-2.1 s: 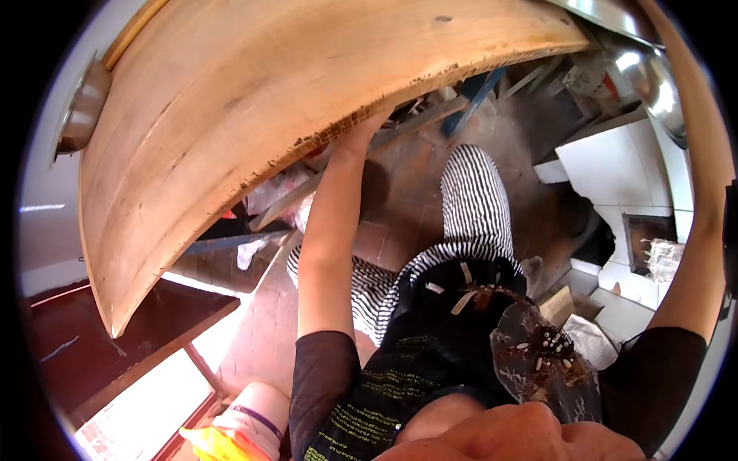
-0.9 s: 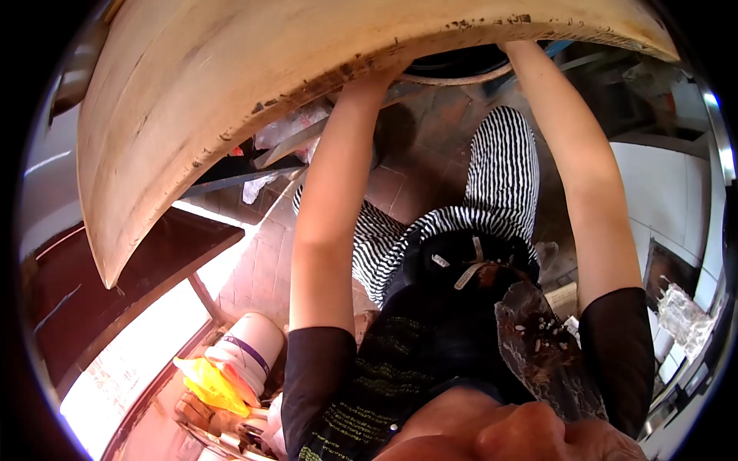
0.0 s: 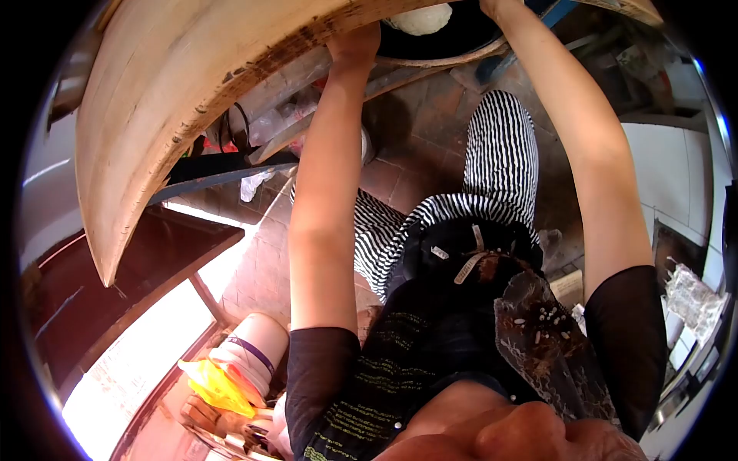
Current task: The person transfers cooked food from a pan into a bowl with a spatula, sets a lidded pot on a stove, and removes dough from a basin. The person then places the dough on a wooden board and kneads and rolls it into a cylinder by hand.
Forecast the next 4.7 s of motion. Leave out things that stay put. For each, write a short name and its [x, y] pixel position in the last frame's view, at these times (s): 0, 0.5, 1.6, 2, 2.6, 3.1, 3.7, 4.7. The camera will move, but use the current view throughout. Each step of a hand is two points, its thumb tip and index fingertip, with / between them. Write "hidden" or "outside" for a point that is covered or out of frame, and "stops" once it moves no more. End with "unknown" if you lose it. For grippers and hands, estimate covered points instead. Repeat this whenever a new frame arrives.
lump of dough: [420, 17] hidden hidden hidden [405, 31] hidden hidden [555, 157]
left hand: [384, 1]/outside [367, 3]/outside [361, 14]/[348, 0] [359, 1]/outside [355, 2]/outside [351, 4]/outside [353, 12]/[342, 3] [371, 49]/[363, 21]
right hand: outside [376, 23]/[375, 6] [429, 14]/outside [403, 24]/[397, 1] [413, 28]/[405, 2] [418, 21]/outside [422, 22]/[427, 6] [596, 130]/[554, 122]

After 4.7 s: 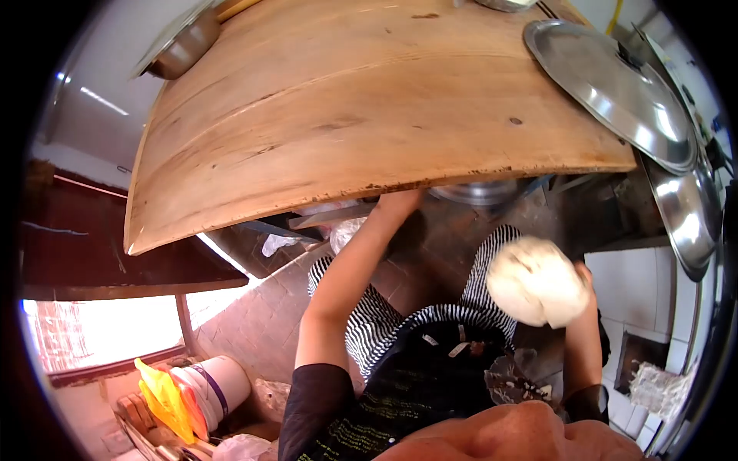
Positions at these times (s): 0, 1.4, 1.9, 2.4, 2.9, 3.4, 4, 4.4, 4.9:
lump of dough: [536, 282] [323, 23] [331, 25] stops
empty steel basin: [475, 190] [167, 106] [174, 98] stops
wide steel lid with black knob: [611, 92] [611, 92] [611, 92] [611, 92] [618, 102] [590, 212] [499, 249] [468, 195] [468, 174]
left hand: [425, 176]/[426, 152] [130, 157]/[157, 145] [122, 152]/[152, 141] [126, 184]/[121, 176] [475, 263]/[484, 248] [504, 250]/[522, 232] [432, 292]/[442, 290] [398, 198]/[405, 203] [397, 158]/[384, 147]
right hand: [571, 262]/[541, 256] outside/[349, 5] [503, 73]/[514, 79] [584, 207]/[581, 212] [671, 187]/[650, 182] [595, 343]/[579, 333] [534, 323]/[523, 321] [524, 228]/[513, 228] [520, 182]/[515, 193]

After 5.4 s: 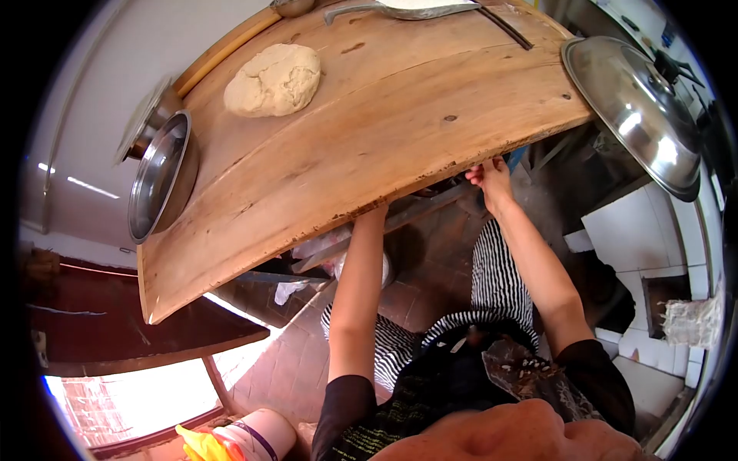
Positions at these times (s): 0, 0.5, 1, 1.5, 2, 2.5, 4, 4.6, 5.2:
empty steel basin: [163, 176] [163, 176] [163, 176] [163, 176] [163, 168] [124, 207] hidden hidden hidden
steel bowl with plastic cover: [150, 120] [150, 120] [150, 120] [150, 120] [150, 120] [150, 123] [157, 145] [232, 24] hidden
left hand: [366, 160]/[363, 157] [370, 165]/[368, 160] [403, 252]/[400, 245] [153, 255]/[158, 255] [155, 218]/[159, 224] [120, 259]/[119, 266] [126, 182]/[132, 179] [132, 134]/[158, 122] unknown
right hand: [482, 150]/[479, 153] [486, 134]/[485, 126] [420, 267]/[430, 277] [148, 205]/[163, 213] [154, 96]/[169, 98] [175, 95]/[180, 97] [184, 134]/[191, 158] unknown

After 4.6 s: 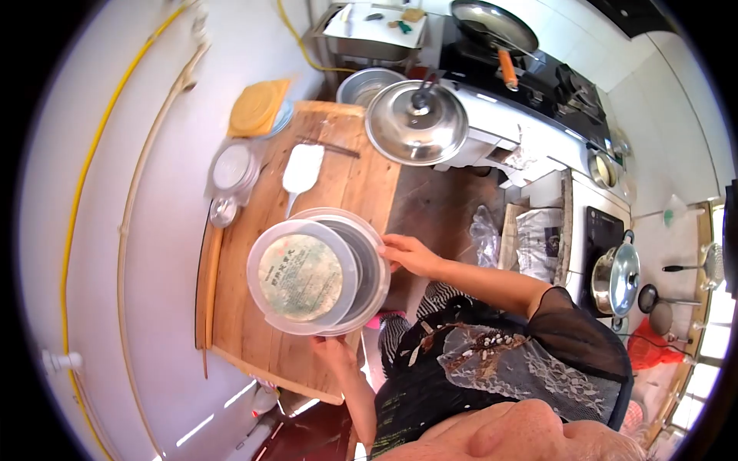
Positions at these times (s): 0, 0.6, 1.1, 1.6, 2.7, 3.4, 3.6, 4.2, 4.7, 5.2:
steel bowl with plastic cover: [319, 273] [524, 169] [583, 135] [588, 118] hidden hidden hidden hidden hidden hidden
white cloth with pink edge: hidden hidden hidden hidden hidden [554, 384] [554, 384] [559, 390] [452, 419] [245, 350]
left hand: [325, 320]/[316, 314] [502, 194]/[495, 183] [563, 141]/[563, 139] [576, 129]/[570, 128] [393, 248]/[404, 254] [358, 396]/[357, 394] [384, 426]/[391, 416] [545, 385]/[561, 387] [461, 414]/[462, 411] [271, 360]/[261, 359]
right hand: [380, 248]/[373, 243] [573, 195]/[564, 194] [612, 171]/[600, 171] [614, 147]/[603, 149] [433, 183]/[443, 198] [280, 318]/[285, 315] [294, 348]/[290, 344] [374, 444]/[378, 437] [345, 411]/[348, 405] [247, 344]/[237, 333]

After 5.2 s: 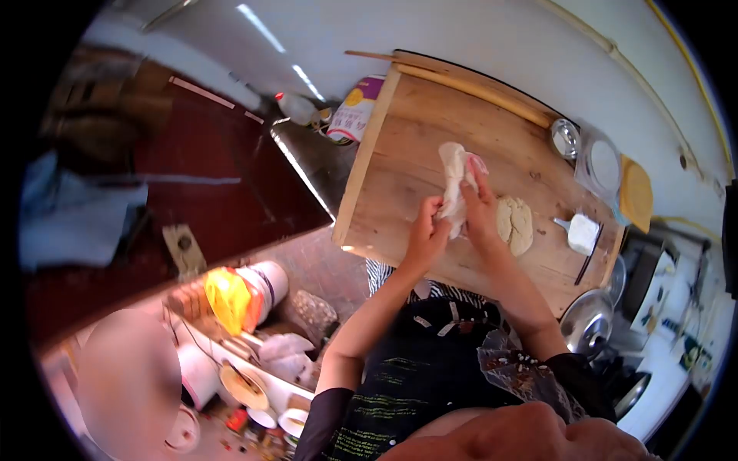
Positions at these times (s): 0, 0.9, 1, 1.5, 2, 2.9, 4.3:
white cloth with pink edge: [458, 182] [377, 82] [387, 80] [501, 102] [453, 95] [505, 135] [380, 164]
left hand: [446, 219]/[445, 204] [381, 102]/[386, 90] [402, 101]/[405, 86] [439, 83]/[441, 68] [420, 81]/[423, 71] [462, 76]/[461, 72] [372, 181]/[366, 177]
right hand: [463, 184]/[468, 162] [386, 85]/[385, 81] [398, 88]/[398, 80] [504, 103]/[509, 96] [467, 100]/[468, 85] [516, 126]/[528, 120] [393, 148]/[379, 143]

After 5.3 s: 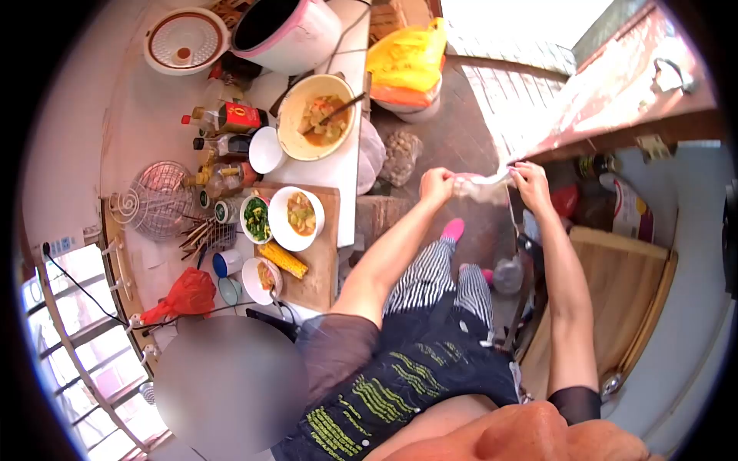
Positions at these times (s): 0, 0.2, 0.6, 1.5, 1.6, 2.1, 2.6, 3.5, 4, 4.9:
lump of dough: [582, 367] [582, 367] [582, 367] [582, 367] [582, 367] [582, 359] [594, 344] [592, 355] [582, 362] [593, 352]
white cloth with pink edge: [482, 184] [462, 177] [391, 185] [363, 188] [363, 188] [363, 188] hidden hidden hidden hidden
left hand: [455, 184]/[455, 181] [429, 184]/[428, 178] [378, 189]/[371, 181] [541, 173]/[532, 135] [588, 163]/[571, 112] [617, 182]/[606, 133] [613, 341]/[617, 334] [618, 343]/[625, 334] [590, 362]/[591, 357] [617, 343]/[624, 341]
right hand: [510, 179]/[513, 180] [480, 168]/[483, 167] [381, 170]/[385, 164] [560, 337]/[561, 335] [573, 361]/[577, 361] [586, 362]/[585, 367] [602, 344]/[603, 346] [609, 338]/[604, 337] [593, 360]/[589, 360] [608, 346]/[599, 345]

